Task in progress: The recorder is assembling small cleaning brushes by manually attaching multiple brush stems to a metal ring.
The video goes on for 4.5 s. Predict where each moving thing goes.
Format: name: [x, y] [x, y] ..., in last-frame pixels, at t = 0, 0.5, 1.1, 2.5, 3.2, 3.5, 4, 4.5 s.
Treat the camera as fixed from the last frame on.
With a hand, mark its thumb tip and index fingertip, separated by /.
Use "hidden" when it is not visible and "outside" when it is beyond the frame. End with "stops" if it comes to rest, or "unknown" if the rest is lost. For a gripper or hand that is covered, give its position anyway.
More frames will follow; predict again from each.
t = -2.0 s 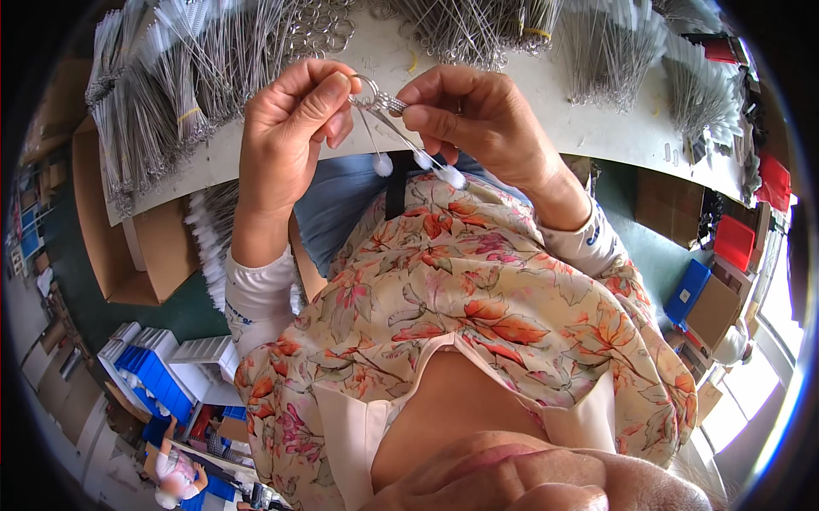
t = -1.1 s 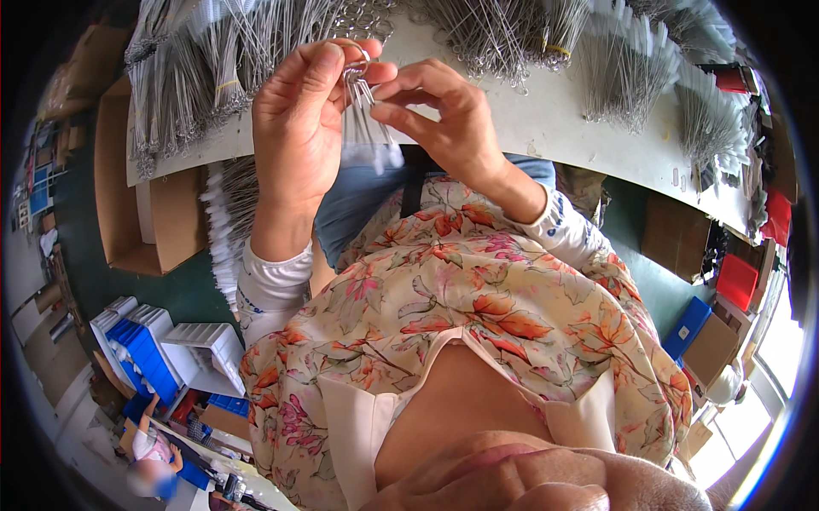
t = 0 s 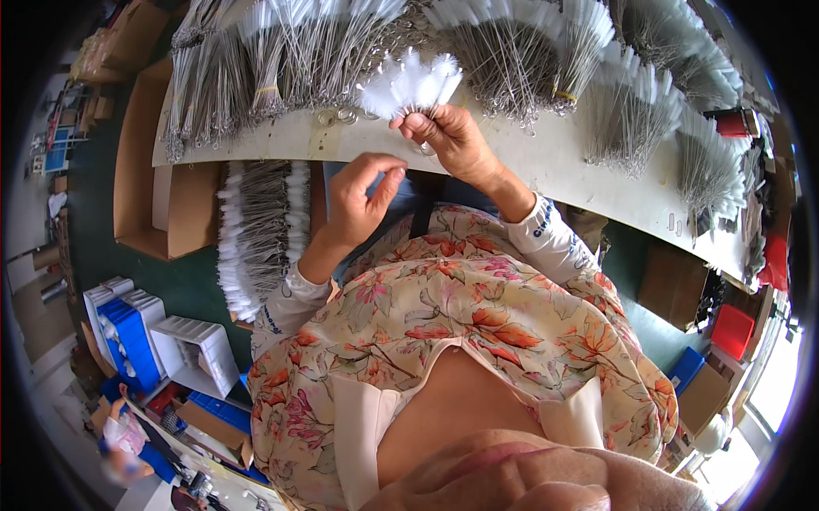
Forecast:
set of small brushes on a metal ring: [412, 96] [354, 89] [254, 315] hidden hidden hidden hidden hidden
left hand: [401, 172]/[399, 163] [359, 166]/[339, 144] [267, 308]/[267, 316] outside outside outside outside outside
right hand: [407, 122]/[394, 127] [339, 139]/[325, 139] [343, 184]/[327, 167] outside outside outside [665, 7]/[666, 13] outside

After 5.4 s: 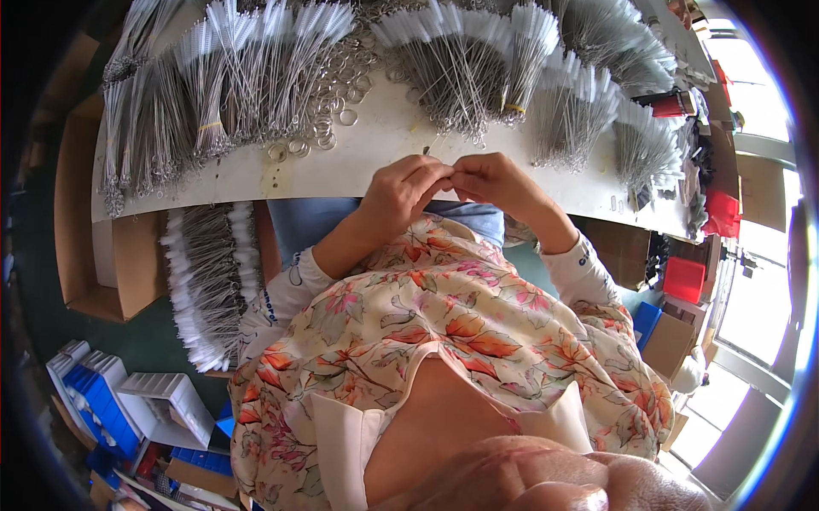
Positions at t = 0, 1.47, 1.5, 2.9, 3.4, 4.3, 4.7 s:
set of small brushes on a metal ring: [450, 176] [408, 125] [408, 119] [444, 157] stops
bunch of loose wire brushes: hidden hidden hidden [260, 17] [199, 17] [102, 39] [158, 16]
left hand: [445, 186]/[451, 168] [400, 128]/[413, 92] [398, 125]/[411, 89] [264, 46]/[255, 49] [143, 41]/[143, 48] [107, 62]/[108, 53] [150, 43]/[164, 40]
right hand: [454, 185]/[449, 189] [433, 138]/[425, 132] [439, 128]/[426, 126] [485, 54]/[485, 52] [504, 30]/[507, 30] [577, 96]/[581, 96] [673, 127]/[666, 118]

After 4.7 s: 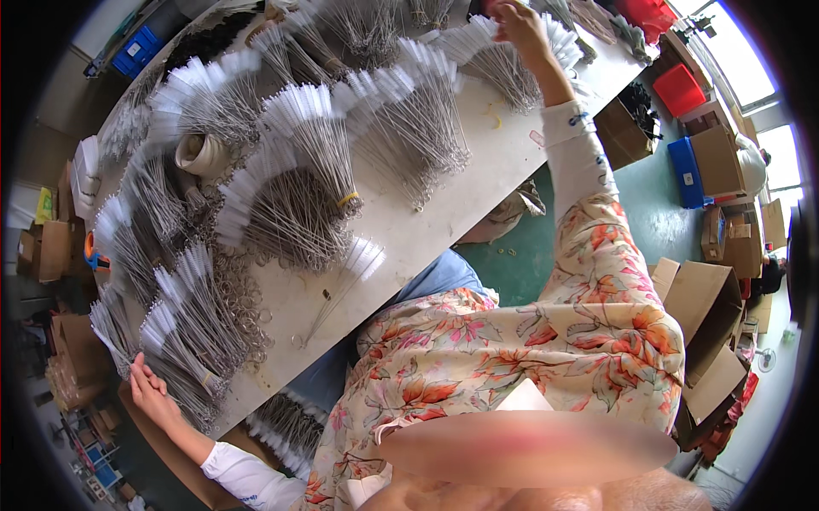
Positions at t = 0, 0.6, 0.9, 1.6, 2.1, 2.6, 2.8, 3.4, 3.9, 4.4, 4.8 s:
set of small brushes on a metal ring: [346, 284] [346, 284] [346, 284] [346, 284] [346, 284] [346, 284] [346, 284] [303, 358] [308, 359] [298, 364] [283, 382]
bunch of loose wire brushes: [118, 347] [136, 329] [177, 296] [319, 350] [365, 284] [455, 198] [448, 229] [320, 360] hidden hidden hidden
left hand: [131, 366]/[136, 353] [161, 355]/[172, 343] [212, 314]/[233, 303] [299, 264]/[296, 264] [369, 340]/[303, 277] [293, 347]/[276, 338] [301, 343]/[290, 347] [284, 373]/[282, 361] [276, 362]/[258, 354] [262, 359]/[257, 352] [252, 387]/[255, 375]
right hand: [503, 9]/[490, 8] outside outside [310, 217]/[293, 231] [339, 309]/[339, 309] [411, 251]/[404, 243] [388, 272]/[386, 269] [318, 357]/[323, 354] [276, 356]/[280, 353] [282, 354]/[280, 348] [277, 376]/[276, 372]

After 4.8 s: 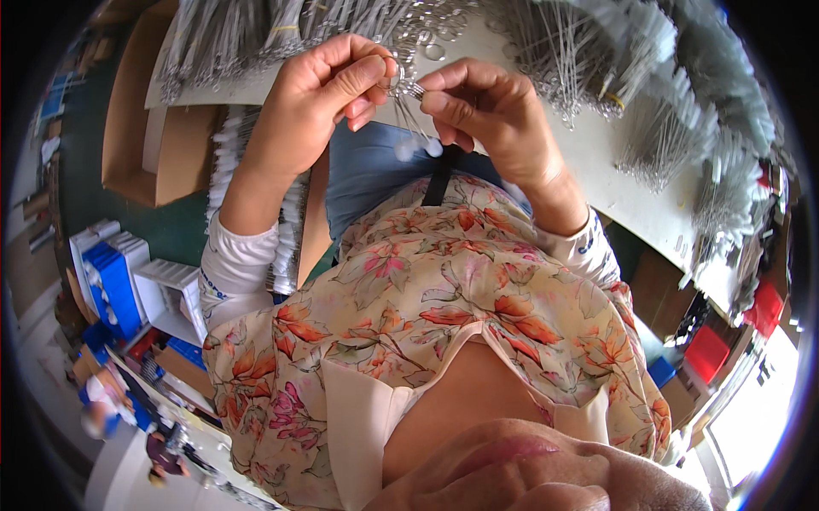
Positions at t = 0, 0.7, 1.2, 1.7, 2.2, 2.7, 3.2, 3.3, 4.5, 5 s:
set of small brushes on a metal ring: [409, 112] [288, 140] [345, 130] [295, 179] hidden hidden hidden hidden hidden hidden
left hand: [387, 72]/[400, 69] [200, 110]/[243, 100] [318, 170]/[316, 148] [301, 217]/[292, 206] outside outside unknown
right hand: [432, 100]/[423, 96] [298, 121]/[299, 98] [323, 140]/[333, 150] [376, 151]/[375, 156] [545, 36]/[529, 33] outside outside unknown

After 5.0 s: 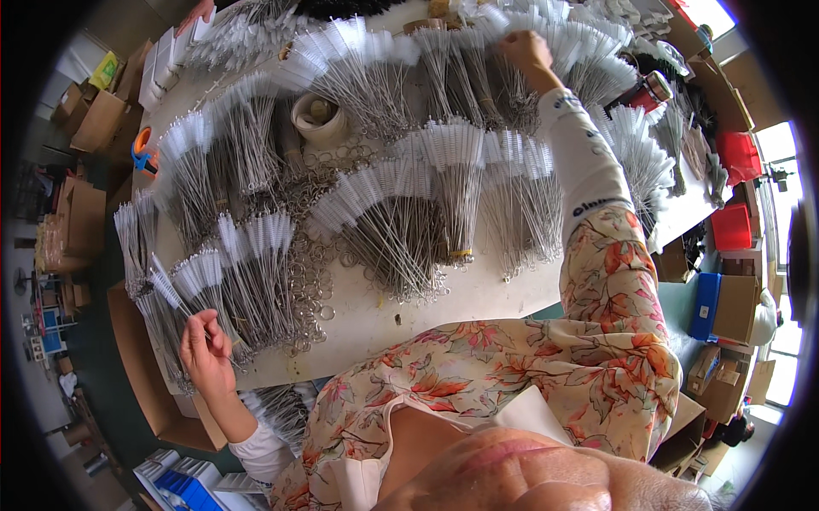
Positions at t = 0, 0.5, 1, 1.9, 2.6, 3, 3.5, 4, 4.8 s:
set of small brushes on a metal ring: [174, 294] [389, 139] [467, 251] [450, 293] [412, 307] [396, 305] [336, 308] [341, 309] [381, 314]
left hand: [190, 318]/[212, 312] [386, 212]/[386, 185] [423, 308]/[422, 294] [334, 306]/[328, 300] [328, 346]/[322, 334] [322, 357]/[323, 343] [316, 344]/[310, 329] [312, 329]/[314, 311] [313, 333]/[316, 313]
right hand: [497, 40]/[507, 40] [366, 213]/[358, 210] [463, 252]/[455, 264] [417, 321]/[412, 318] [355, 357]/[347, 360] [347, 367]/[339, 366] [325, 343]/[324, 336] [335, 334]/[338, 337] [340, 334]/[337, 327]

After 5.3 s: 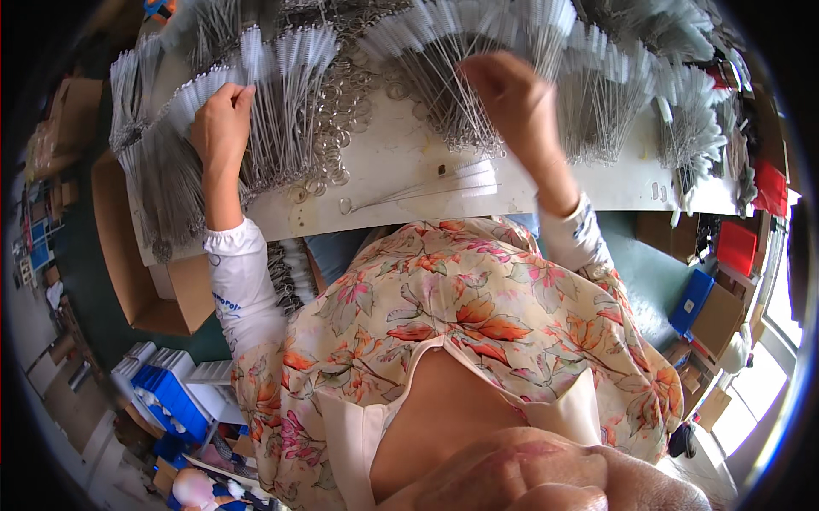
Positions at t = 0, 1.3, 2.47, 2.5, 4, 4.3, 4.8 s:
bunch of loose wire brushes: [251, 64] [149, 143] [195, 83] [218, 67] [468, 208] [615, 211] [392, 200]
left hand: [252, 88]/[242, 96] [162, 164]/[163, 170] [217, 134]/[232, 108] [264, 117]/[279, 89] [472, 217]/[454, 198] [352, 181]/[341, 174] [350, 187]/[352, 171]
right hand: [465, 74]/[469, 77] [607, 83]/[613, 84] [689, 42]/[675, 34] [656, 21]/[637, 14] [469, 202]/[466, 214] [549, 190]/[552, 187] [392, 199]/[387, 194]

